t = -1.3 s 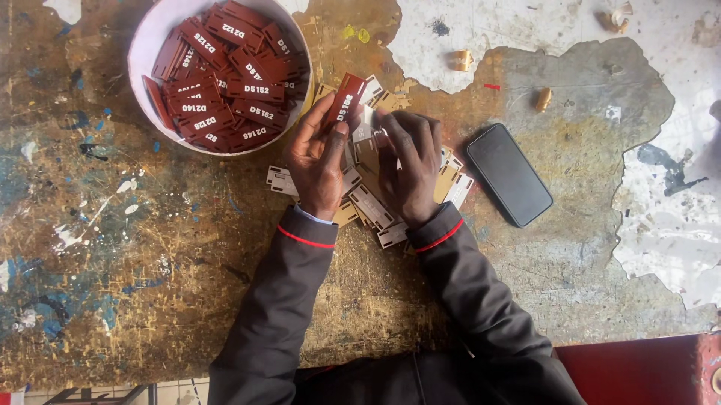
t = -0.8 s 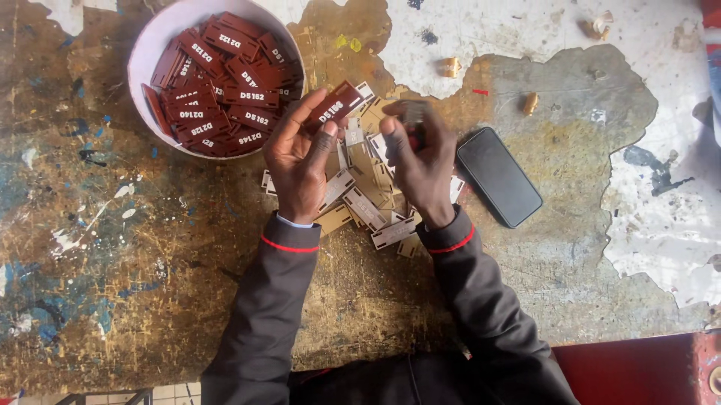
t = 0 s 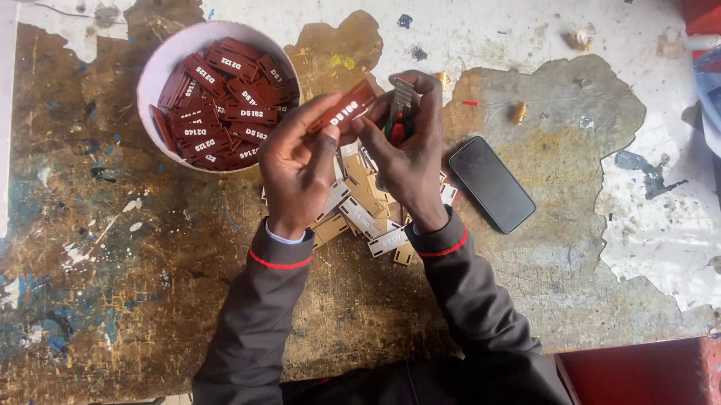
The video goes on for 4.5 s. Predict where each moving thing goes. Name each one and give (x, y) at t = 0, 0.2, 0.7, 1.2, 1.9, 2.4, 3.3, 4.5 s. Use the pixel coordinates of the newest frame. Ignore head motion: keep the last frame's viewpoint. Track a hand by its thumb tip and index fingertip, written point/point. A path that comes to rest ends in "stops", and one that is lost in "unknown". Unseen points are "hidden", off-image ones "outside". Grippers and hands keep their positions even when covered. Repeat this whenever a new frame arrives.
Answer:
dark red tag marked D5 166: (344, 111) (337, 103) (348, 111) (309, 104) (356, 126) (366, 113) (345, 131) (345, 100)
green-handled utility knife: (395, 113) (396, 125) (372, 120) (390, 121) (417, 169) (417, 169) (412, 165) (412, 130)
left hand: (332, 125)/(335, 95) (327, 119)/(330, 87) (352, 119)/(348, 94) (315, 114)/(305, 83) (212, 88)/(264, 82) (333, 118)/(322, 83) (305, 105)/(309, 108) (342, 108)/(358, 108)
right hand: (357, 119)/(393, 87) (384, 113)/(395, 99) (375, 127)/(364, 140) (394, 131)/(381, 136) (387, 131)/(397, 132) (399, 124)/(411, 128) (376, 140)/(385, 138) (392, 108)/(403, 92)

